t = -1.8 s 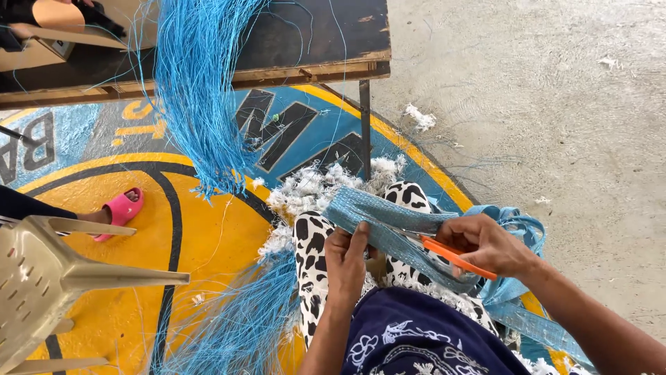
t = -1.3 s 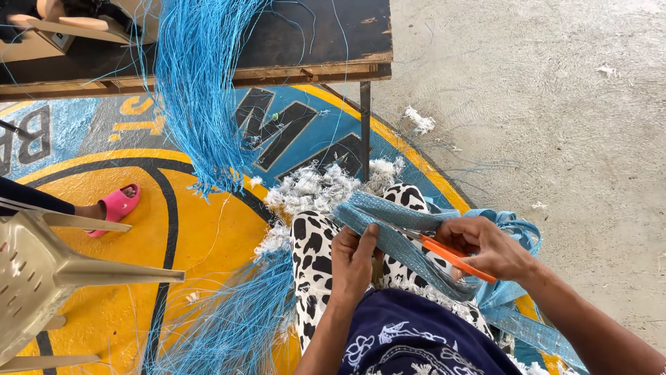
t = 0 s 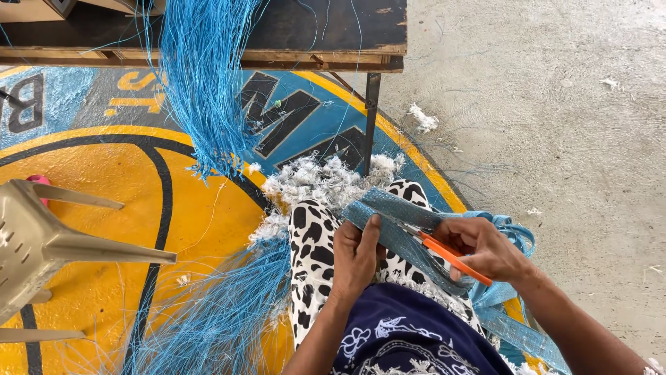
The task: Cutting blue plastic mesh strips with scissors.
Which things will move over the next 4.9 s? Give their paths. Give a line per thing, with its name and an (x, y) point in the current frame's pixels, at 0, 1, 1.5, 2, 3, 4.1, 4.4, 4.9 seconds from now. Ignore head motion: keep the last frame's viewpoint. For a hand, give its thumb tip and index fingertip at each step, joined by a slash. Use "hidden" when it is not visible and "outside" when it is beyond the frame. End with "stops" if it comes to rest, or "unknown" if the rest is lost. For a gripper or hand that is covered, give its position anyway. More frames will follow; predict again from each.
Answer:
orange-handled scissors: (439, 250) (437, 246) (442, 244) (443, 241) (471, 248) (438, 242) stops
narrow blue mesh strip: (393, 224) (395, 220) (398, 218) (400, 218) (381, 208) (401, 218) (406, 214) (395, 215)
left hand: (374, 219)/(371, 248) (372, 211)/(367, 242) (376, 204)/(384, 233) (376, 206)/(384, 237) (354, 196)/(371, 202) (385, 210)/(403, 220) (389, 209)/(395, 234) (403, 220)/(424, 217)
right hand: (451, 276)/(443, 254) (476, 273)/(432, 258) (478, 283)/(434, 245) (475, 277)/(439, 247) (500, 271)/(489, 263) (453, 273)/(441, 248) (448, 263)/(441, 244) (447, 261)/(437, 246)

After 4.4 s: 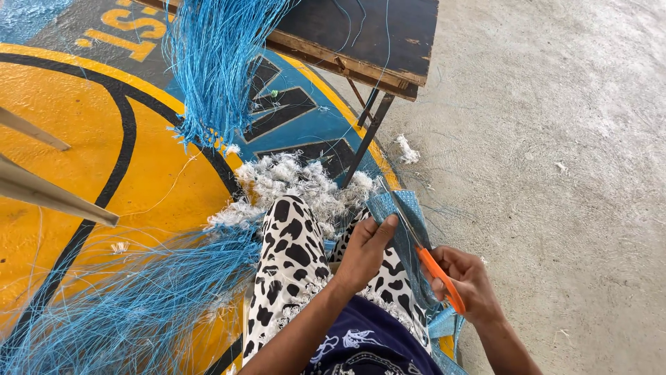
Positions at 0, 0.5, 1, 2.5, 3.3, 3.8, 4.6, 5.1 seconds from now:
orange-handled scissors: (428, 260) (429, 258) (426, 255) (468, 258) (454, 264) (501, 259) (462, 265) (443, 238)
narrow blue mesh strip: (406, 229) (401, 226) (400, 227) (420, 248) (404, 234) (386, 237) (384, 210) (388, 261)
left hand: (392, 219)/(388, 245) (409, 233)/(427, 236) (410, 235)/(419, 240) (414, 255)/(416, 251) (397, 243)/(399, 233) (384, 247)/(389, 242) (332, 151)/(339, 154) (348, 193)/(356, 198)
right hand: (434, 285)/(425, 267) (440, 281)/(423, 267) (434, 277)/(424, 269) (537, 282)/(447, 284) (507, 298)/(443, 291) (532, 296)/(474, 267) (461, 257)/(445, 267) (450, 219)/(429, 228)

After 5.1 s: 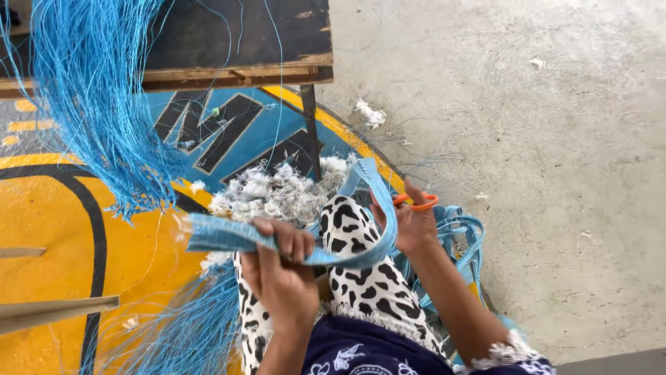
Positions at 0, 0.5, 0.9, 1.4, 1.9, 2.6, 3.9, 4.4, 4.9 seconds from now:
orange-handled scissors: (414, 202) (429, 155) outside outside outside (328, 41) (355, 298) (349, 311) (349, 311)
narrow blue mesh strip: (359, 258) (370, 232) (382, 100) (328, 67) (329, 70) (302, 75) stops
long wide blue mesh strip: (458, 240) (458, 240) (458, 240) (458, 240) (458, 240) (458, 240) (458, 240) (458, 240) (426, 249)
left hand: (265, 233)/(274, 237) (216, 300)/(221, 297) (275, 275)/(278, 269) (306, 253)/(311, 245) (314, 241)/(326, 229) (309, 154)/(297, 145) (343, 259)/(341, 264) (264, 225)/(267, 218) (367, 274)/(373, 272)
right hand: (414, 181)/(398, 197) (412, 140)/(394, 140) (425, 14)/outside outside outside (326, 53)/(348, 57) (366, 317)/(371, 303) (512, 217)/(515, 218) (423, 222)/(423, 214)

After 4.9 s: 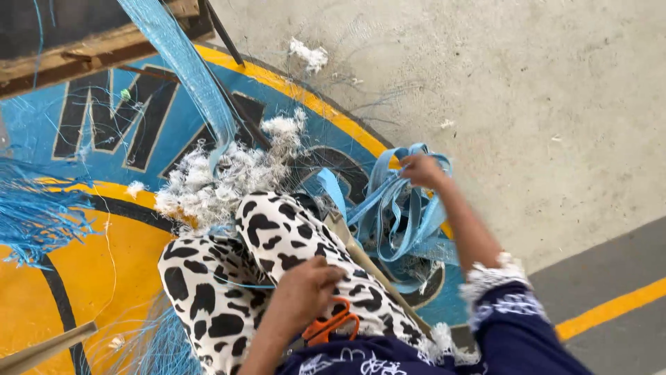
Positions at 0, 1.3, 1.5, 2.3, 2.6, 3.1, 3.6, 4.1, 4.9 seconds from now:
long wide blue mesh strip: (406, 208) (396, 265) (314, 291) (288, 211) (278, 232) (271, 285) (269, 328) (252, 270) (256, 257)
left hand: (334, 275)/(342, 270) (322, 247)/(320, 244) (296, 266)/(299, 250) (188, 256)/(173, 233) (215, 263)/(178, 229) (203, 248)/(197, 241) (235, 279)/(234, 277) (217, 256)/(231, 240) (236, 239)/(249, 251)
right hand: (401, 176)/(400, 165) (431, 208)/(416, 198) (338, 251)/(336, 246) (351, 171)/(360, 174) (342, 182)/(371, 181) (333, 225)/(338, 202) (290, 251)/(296, 249) (288, 259)/(279, 256) (288, 257)/(287, 254)

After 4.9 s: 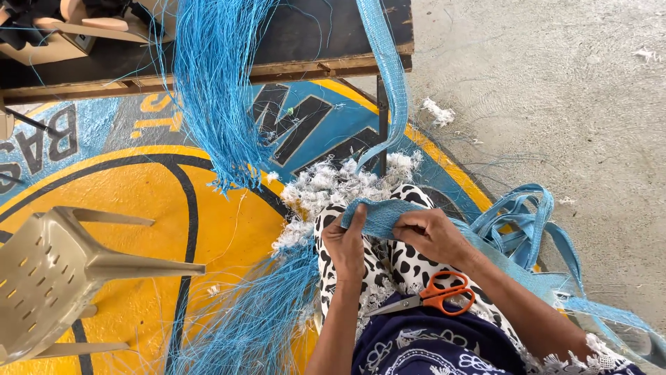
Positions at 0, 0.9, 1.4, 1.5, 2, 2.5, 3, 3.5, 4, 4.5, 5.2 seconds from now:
long wide blue mesh strip: (383, 217) (379, 195) (354, 194) (348, 195) (404, 197) (449, 214) (398, 213) (355, 177) (375, 135) (374, 222) (358, 245)
left hand: (361, 208)/(366, 222) (319, 170)/(317, 169) (262, 147)/(259, 146) (257, 146)/(255, 148) (404, 185)/(376, 135) (444, 217)/(428, 204) (334, 182)/(326, 178) (275, 161)/(272, 160) (248, 144)/(243, 139) (288, 214)/(279, 211) (306, 248)/(295, 240)
right hand: (397, 235)/(395, 234) (442, 225)/(438, 185) (461, 251)/(455, 237) (460, 246)/(455, 251) (448, 207)/(455, 215) (478, 220)/(483, 232) (492, 249)/(474, 260) (487, 243)/(476, 242) (524, 248)/(530, 270) (492, 261)/(495, 254) (415, 241)/(408, 232)

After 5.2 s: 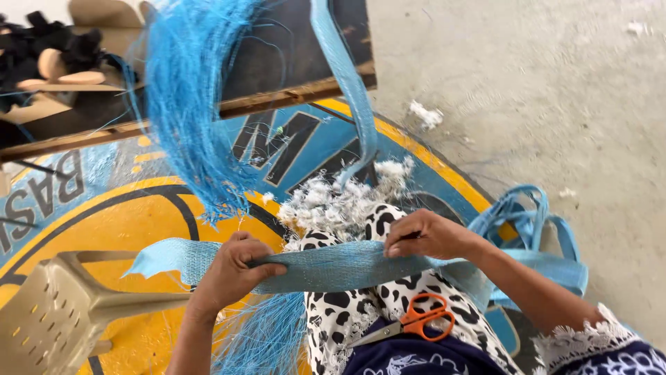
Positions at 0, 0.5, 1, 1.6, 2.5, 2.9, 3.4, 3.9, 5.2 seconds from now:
orange-handled scissors: (410, 323) (410, 323) (410, 323) (410, 323) (410, 323) (410, 323) (410, 323) (410, 323) (380, 300)
long wide blue mesh strip: (333, 266) (339, 277) (376, 236) (374, 243) (358, 225) (397, 232) (358, 246) (331, 260) (391, 200)
left hand: (282, 273)/(271, 267) (267, 284)/(249, 283) (335, 235)/(325, 189) (365, 246)/(361, 236) (286, 230)/(282, 203) (394, 244)/(394, 232) (330, 260)/(331, 253) (357, 246)/(353, 236) (334, 243)/(327, 240)
right hand: (390, 257)/(383, 247) (435, 258)/(435, 265) (430, 237)/(438, 237) (391, 237)/(390, 230) (429, 225)/(444, 227) (423, 229)/(429, 229) (409, 229)/(411, 234) (362, 237)/(368, 241) (394, 320)/(386, 305)

